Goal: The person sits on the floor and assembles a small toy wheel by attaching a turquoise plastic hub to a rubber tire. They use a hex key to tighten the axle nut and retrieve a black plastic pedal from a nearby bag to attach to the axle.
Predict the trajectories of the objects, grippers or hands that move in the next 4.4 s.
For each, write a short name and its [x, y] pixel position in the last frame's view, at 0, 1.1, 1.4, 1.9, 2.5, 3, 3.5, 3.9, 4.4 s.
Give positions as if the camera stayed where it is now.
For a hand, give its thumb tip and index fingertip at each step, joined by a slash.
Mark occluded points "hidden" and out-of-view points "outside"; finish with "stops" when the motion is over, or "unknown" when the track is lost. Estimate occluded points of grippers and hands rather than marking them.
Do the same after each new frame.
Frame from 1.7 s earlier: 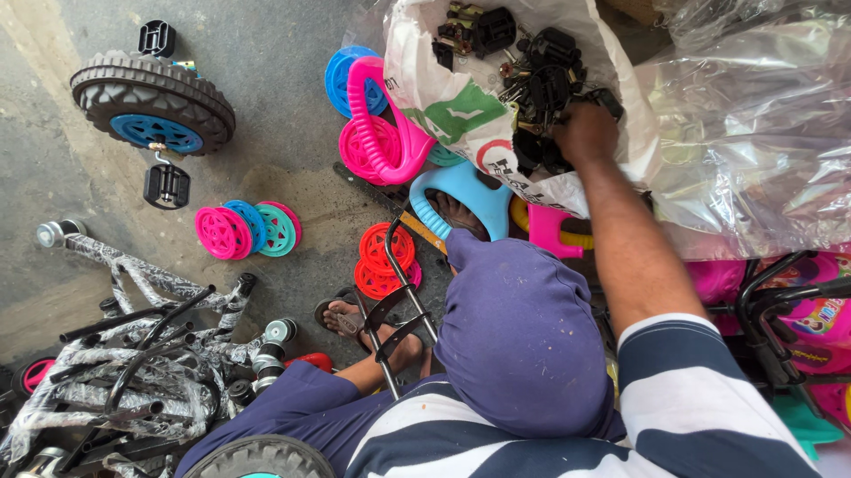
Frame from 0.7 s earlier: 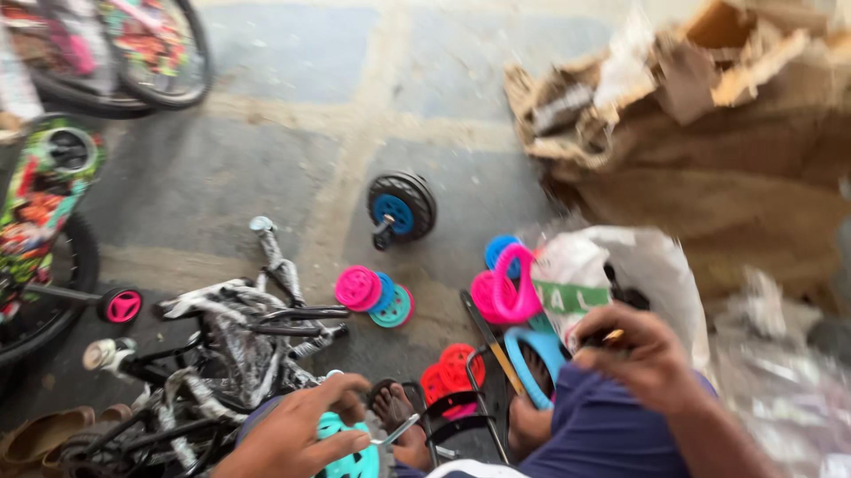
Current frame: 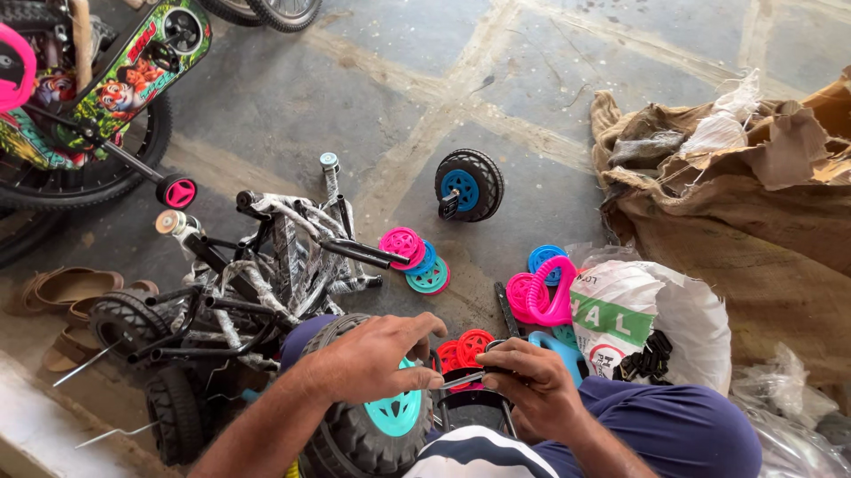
rubber wheel with turquoise hub and crank axle: [372, 405] [372, 406] [393, 380] [395, 386] [391, 383] [359, 383] [359, 384] [350, 386] [359, 380]
small brass-coloured metal bracket: hidden [457, 369] [458, 363] [461, 352] [464, 339] hidden hidden hidden [512, 285]
flat metal blade with orange end: [507, 312] [507, 312] [507, 312] [507, 312] [507, 312] [507, 312] [476, 277] [477, 292] [477, 292]
left hand: [438, 385]/[437, 328] [434, 375]/[434, 325] [453, 332]/[451, 296] [459, 315]/[449, 296] [446, 317]/[448, 291] [409, 331]/[424, 318] [415, 323]/[434, 297] stops
right hand: [485, 384]/[481, 362] [425, 391]/[424, 362] [440, 365]/[434, 352] [433, 359]/[434, 353] [442, 349]/[436, 328] [520, 256]/[522, 251] [487, 312]/[486, 298] [502, 294]/[500, 288] [502, 263]/[495, 256]

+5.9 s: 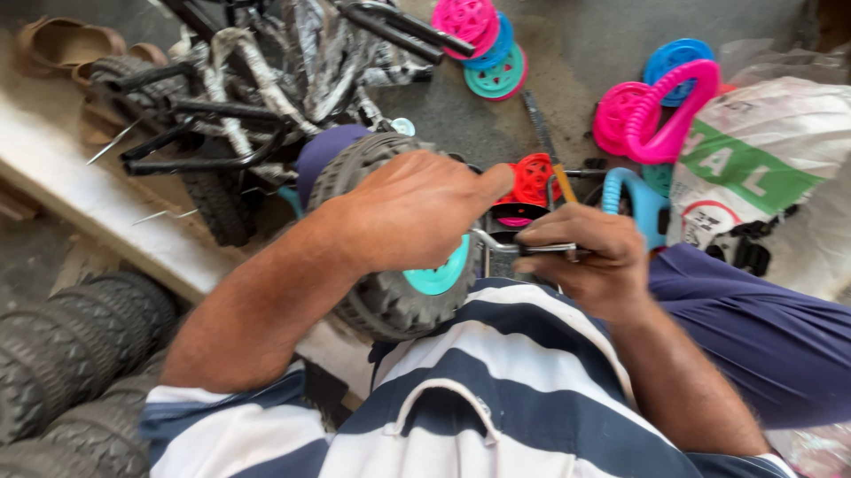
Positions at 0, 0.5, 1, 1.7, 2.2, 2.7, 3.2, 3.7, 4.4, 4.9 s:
rubber wheel with turquoise hub and crank axle: [406, 246] [394, 253] [395, 249] [411, 245] [419, 238] [416, 255] [418, 247] [412, 257] [397, 269] [405, 267]
small brass-coloured metal bracket: hidden [546, 216] [578, 258] [549, 250] [489, 252] [476, 276] [467, 274] [468, 244] [497, 249] hidden
left hand: [450, 219]/[481, 189] [449, 245]/[509, 198] [437, 226]/[466, 205] [451, 241]/[480, 200] [450, 241]/[484, 206] [458, 223]/[488, 184] [449, 175]/[482, 140] [421, 184]/[435, 150] [461, 184]/[451, 138] [492, 195]/[474, 141]
right hand: [519, 268]/[526, 236] [503, 228]/[512, 194] [601, 251]/[581, 218] [563, 249]/[557, 227] [488, 280]/[502, 254] [476, 281]/[457, 268] [437, 288]/[440, 253] [452, 269]/[437, 259] [483, 282]/[473, 234] [512, 237]/[509, 215]

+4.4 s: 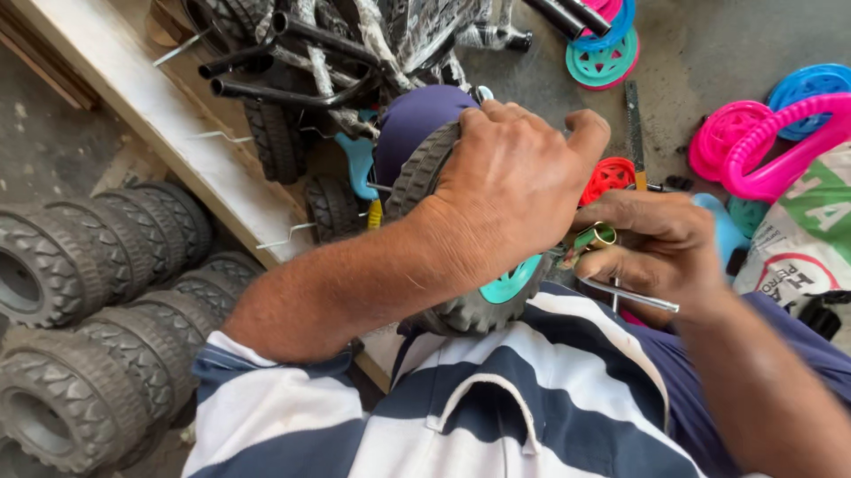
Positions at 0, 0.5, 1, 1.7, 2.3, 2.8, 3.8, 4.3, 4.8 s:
rubber wheel with turquoise hub and crank axle: [472, 239] [477, 239] [471, 226] [522, 219] [520, 255] [529, 226] [538, 225] [490, 219] [542, 191]
small brass-coloured metal bracket: [592, 238] hidden hidden hidden hidden [606, 186] hidden hidden hidden
left hand: [562, 162]/[566, 110] [591, 181]/[589, 117] [609, 163]/[601, 113] [645, 171]/[641, 120] [592, 251]/[643, 197] [606, 162]/[591, 152] [465, 206]/[487, 189] [438, 221]/[421, 192] [545, 237]/[550, 174]
right hand: [571, 269]/[565, 217] [593, 233]/[595, 209] [551, 277]/[574, 250] [610, 267]/[605, 255] [602, 243]/[623, 233] [697, 289]/[712, 273] [616, 282]/[602, 239] [561, 240]/[561, 232] unknown

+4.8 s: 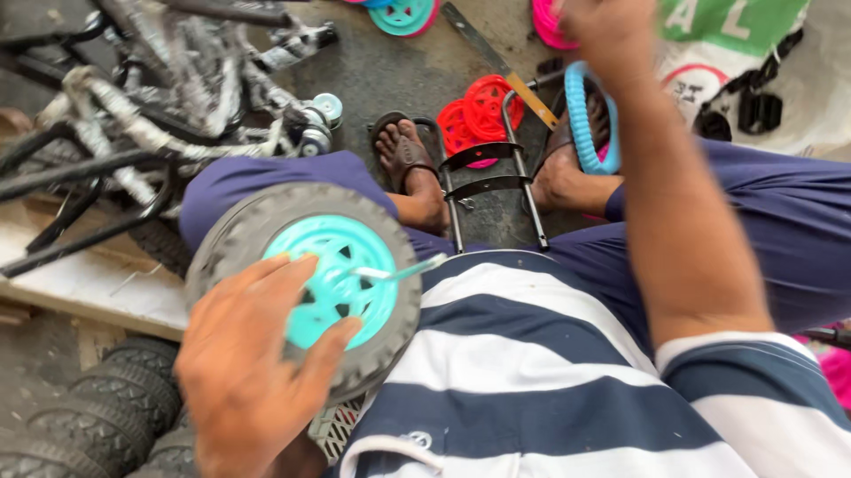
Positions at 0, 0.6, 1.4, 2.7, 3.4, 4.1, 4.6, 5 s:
rubber wheel with turquoise hub and crank axle: [312, 285] [307, 275] [302, 274] [261, 356] [312, 299] [305, 297] [308, 263] [323, 322]
small black spacer: hidden hidden [529, 24] hidden [335, 293] [334, 288] [343, 280] hidden
left hand: [347, 321]/[306, 270] [308, 305]/[263, 261] [324, 307]/[277, 259] [312, 328]/[278, 288] [334, 320]/[315, 274] [340, 313]/[318, 261] [343, 297]/[325, 253] [370, 322]/[344, 264]

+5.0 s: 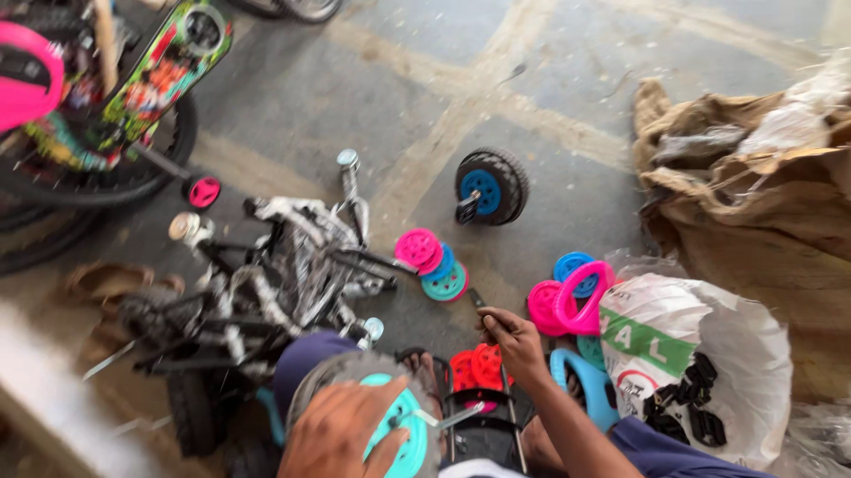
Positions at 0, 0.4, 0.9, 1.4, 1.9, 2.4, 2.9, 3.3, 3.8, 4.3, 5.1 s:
rubber wheel with turquoise hub and crank axle: [370, 425] [353, 415] [348, 416] [346, 415] [357, 407] [395, 390] [391, 376] [385, 366] [380, 382] [396, 365] [393, 370]
pink plastic handle: [582, 299] [582, 299] [582, 299] [582, 299] [582, 299] [582, 299] [582, 299] [568, 258] [551, 233] stops
pink plastic hub cap: [549, 307] [549, 307] [549, 307] [549, 307] [549, 307] [549, 307] [549, 307] [543, 259] [535, 221] stops
blue plastic hub cap: [574, 272] [574, 272] [574, 272] [574, 272] [574, 272] [574, 272] [574, 272] [561, 227] [552, 203] stops
black plastic sleeve: [484, 320] [497, 363] [474, 395] [456, 392] [437, 389] [417, 385] [416, 374] [413, 371] [407, 392] [421, 370] hidden
small dark washer: hidden hidden hidden hidden hidden hidden hidden hidden hidden [514, 273] [535, 274]
left hand: [402, 434]/[399, 378] [400, 421]/[394, 361] [397, 415]/[394, 363] [392, 412]/[406, 362] [395, 410]/[405, 361] [407, 399]/[408, 355] [410, 398]/[405, 354] [402, 397]/[400, 353] [400, 431]/[392, 375] [413, 396]/[407, 354] [422, 396]/[415, 347]
right hand: [489, 321]/[481, 312] [503, 373]/[506, 351] [472, 417]/[468, 389] [420, 411]/[415, 387] [432, 412]/[433, 378] [461, 408]/[462, 386] [508, 282]/[509, 280] [534, 302]/[537, 291] [527, 273]/[519, 264] [518, 274]/[516, 267] [541, 276]/[536, 266]

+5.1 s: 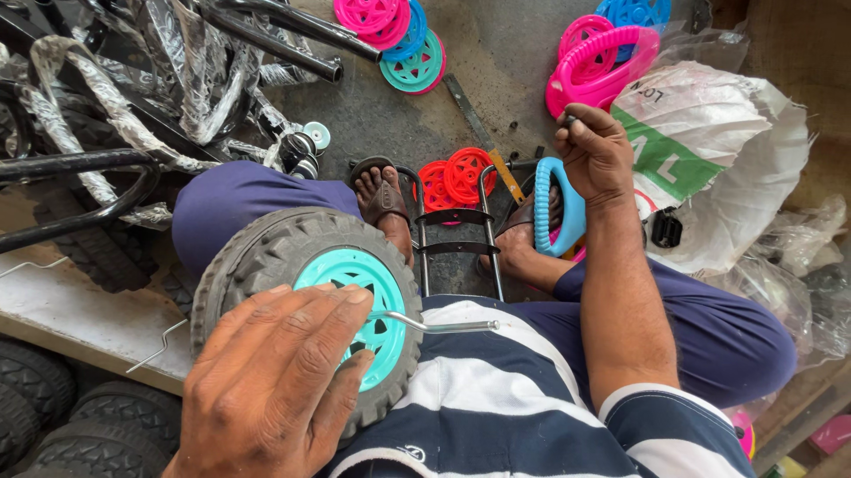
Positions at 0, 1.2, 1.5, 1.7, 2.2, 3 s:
rubber wheel with turquoise hub and crank axle: [315, 323] [314, 287] [317, 282] [320, 291] [301, 328] [318, 329]
small dark washer: [566, 121] [531, 132] [524, 135] [511, 119] [526, 141] [445, 280]
left hand: [365, 357]/[358, 293] [346, 339]/[337, 277] [349, 328]/[344, 270] [371, 320]/[371, 255] [362, 314]/[383, 253] [378, 322]/[405, 262]
right hand: [574, 125]/[573, 108] [521, 132]/[525, 128] [521, 128]/[528, 127] [525, 121]/[537, 115] [544, 148]/[541, 131] [446, 302]/[459, 268]

